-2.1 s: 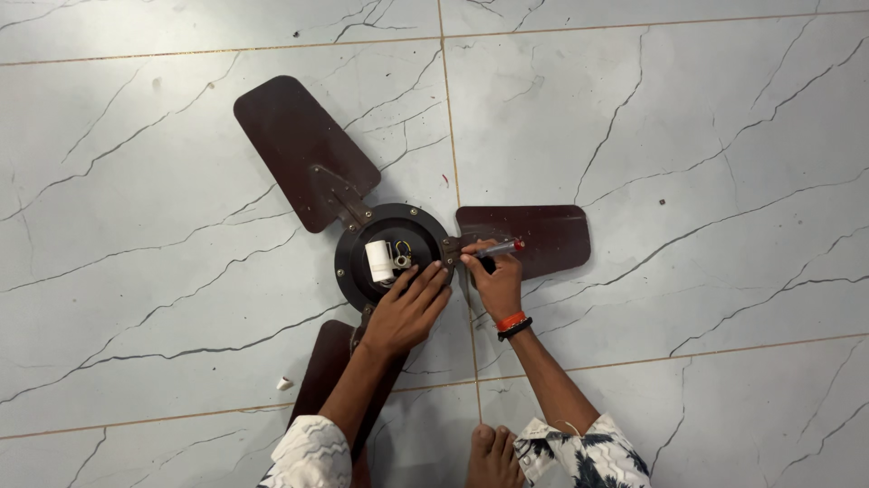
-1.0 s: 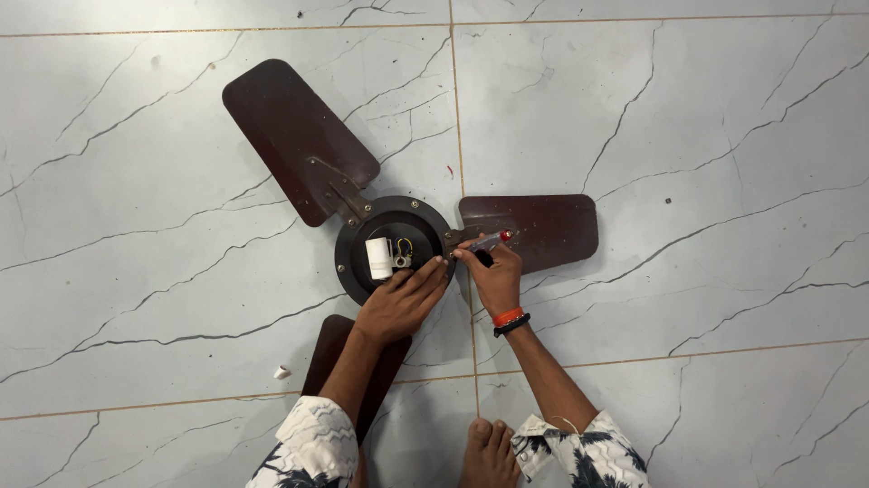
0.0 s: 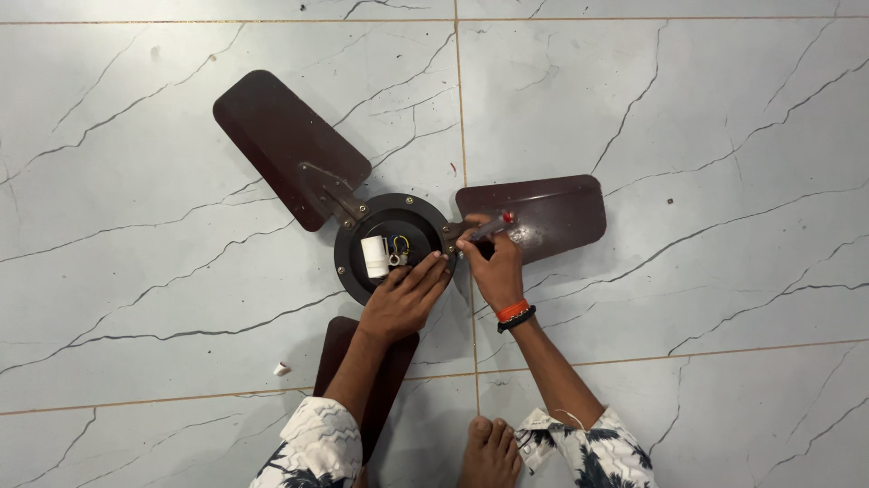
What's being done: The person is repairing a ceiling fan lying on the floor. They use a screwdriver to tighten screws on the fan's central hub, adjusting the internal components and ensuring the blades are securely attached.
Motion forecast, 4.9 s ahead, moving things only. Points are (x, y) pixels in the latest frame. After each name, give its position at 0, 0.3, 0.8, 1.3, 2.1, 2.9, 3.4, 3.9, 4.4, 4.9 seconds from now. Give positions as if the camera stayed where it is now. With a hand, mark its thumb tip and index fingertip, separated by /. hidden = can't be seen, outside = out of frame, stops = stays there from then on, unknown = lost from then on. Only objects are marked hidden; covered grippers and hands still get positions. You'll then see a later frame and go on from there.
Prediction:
clear screwdriver with red cap: (485, 230) (492, 227) (476, 231) (465, 242) (460, 246) hidden hidden hidden hidden hidden
left hand: (432, 290)/(443, 272) (435, 290)/(443, 271) (435, 291)/(444, 269) (433, 291)/(448, 268) (434, 292)/(449, 267) (437, 289)/(452, 264) (440, 290)/(454, 264) stops
right hand: (461, 241)/(469, 221) (472, 241)/(524, 186) (467, 244)/(489, 205) (466, 237)/(460, 219) (452, 249)/(464, 240) (470, 244)/(472, 241) (483, 255)/(490, 255) (464, 248)/(487, 254) (475, 251)/(478, 249) (481, 257)/(472, 243)

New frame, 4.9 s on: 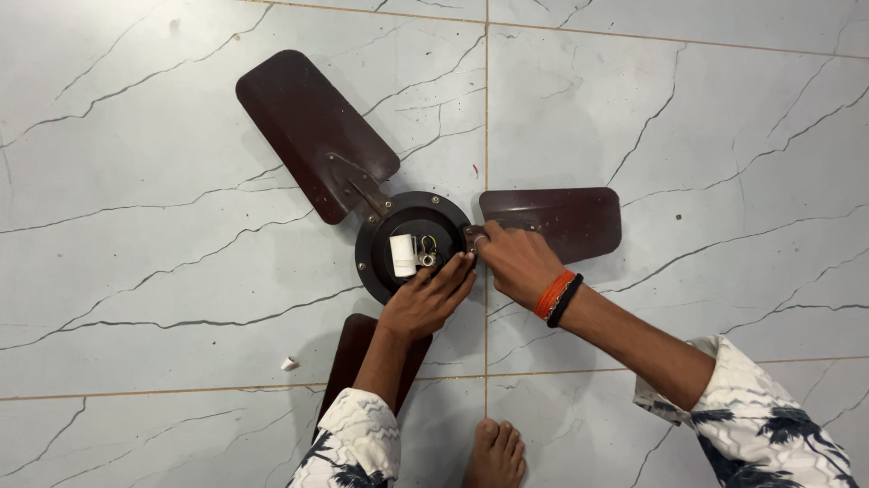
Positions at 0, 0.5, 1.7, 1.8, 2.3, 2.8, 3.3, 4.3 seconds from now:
right hand: (502, 263)/(493, 249) (505, 264)/(505, 261) (488, 260)/(488, 257) (492, 261)/(483, 252) (500, 258)/(501, 255) (489, 261)/(494, 259) (492, 252)/(505, 254) (491, 249)/(506, 253)

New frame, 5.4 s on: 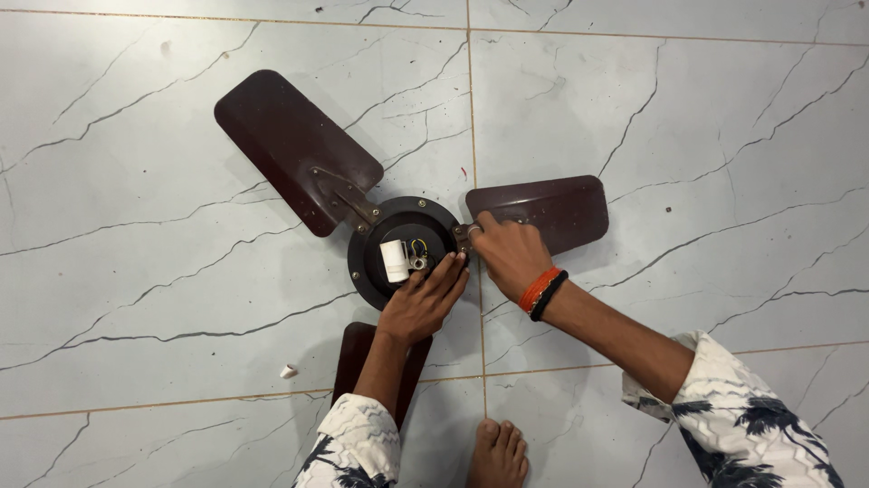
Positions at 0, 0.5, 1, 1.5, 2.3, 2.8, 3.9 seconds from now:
right hand: (493, 250)/(485, 237) (473, 263)/(492, 246) (479, 257)/(495, 255) (481, 254)/(485, 250) (479, 258)/(489, 257) (463, 251)/(483, 247) (481, 256)/(482, 241)

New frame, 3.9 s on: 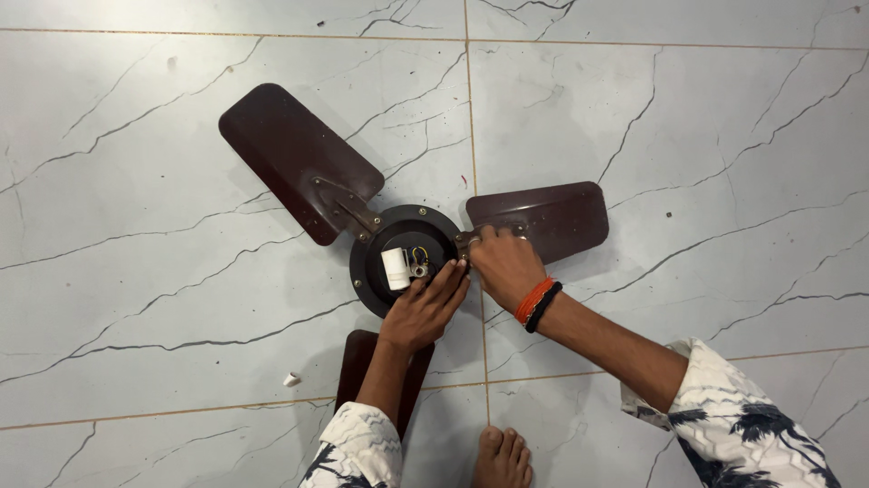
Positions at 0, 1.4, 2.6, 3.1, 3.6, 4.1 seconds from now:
left hand: (445, 304)/(462, 277) (444, 301)/(461, 274) (430, 310)/(450, 288) (435, 279)/(429, 250) (428, 268)/(425, 246) (421, 265)/(427, 245)
right hand: (485, 263)/(486, 248) (468, 267)/(481, 263) (476, 265)/(476, 265) (477, 260)/(477, 263) (473, 264)/(470, 258) (492, 281)/(486, 270)

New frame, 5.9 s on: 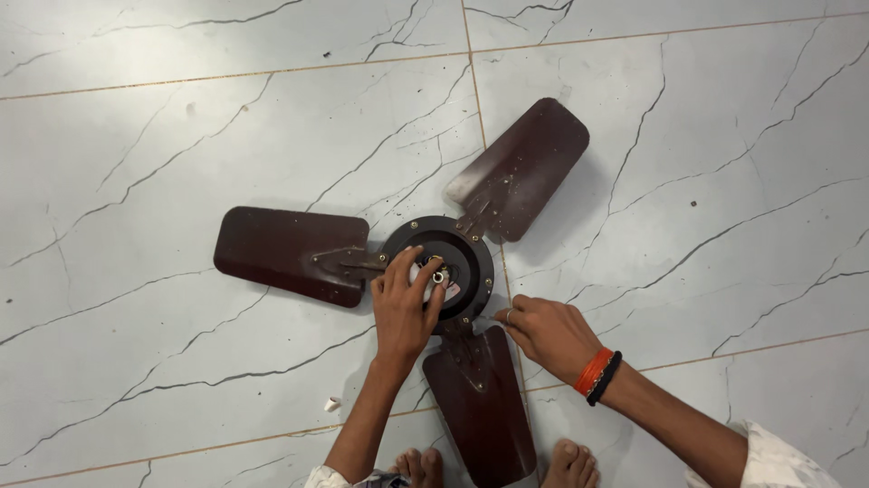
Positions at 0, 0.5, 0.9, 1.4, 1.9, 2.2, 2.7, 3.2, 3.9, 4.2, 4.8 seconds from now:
three-blade brown ceiling fan: (434, 272) (434, 272) (436, 270) (437, 273) (435, 277) (436, 280) (430, 286) (426, 293) (424, 286) stops
left hand: (441, 285)/(436, 260) (443, 283)/(430, 263) (453, 293)/(430, 264) (457, 303)/(428, 263) (458, 334)/(468, 320) (481, 332)/(489, 321) (471, 312)/(464, 302) (467, 320)/(469, 296) (471, 307)/(470, 279) stops
right hand: (507, 326)/(499, 317) (507, 328)/(498, 316) (508, 312)/(513, 313) (507, 317)/(501, 308) (507, 309)/(505, 308) (502, 311)/(501, 305) (503, 310)/(504, 309) (503, 305)/(503, 299) (491, 281)/(493, 267) (495, 286)/(511, 287) (490, 292)/(498, 273)

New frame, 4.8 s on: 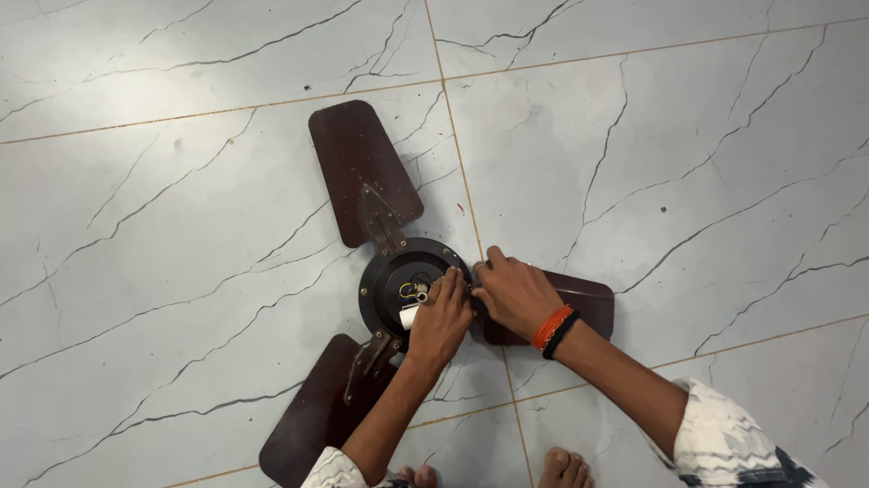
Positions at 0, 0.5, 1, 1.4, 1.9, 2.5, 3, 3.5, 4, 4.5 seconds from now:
right hand: (480, 294)/(486, 275) (484, 295)/(481, 282) (495, 291)/(495, 284) (491, 292)/(490, 285) (503, 291)/(500, 279) (491, 298)/(484, 280) (500, 286)/(485, 273) (496, 293)/(492, 280) stops

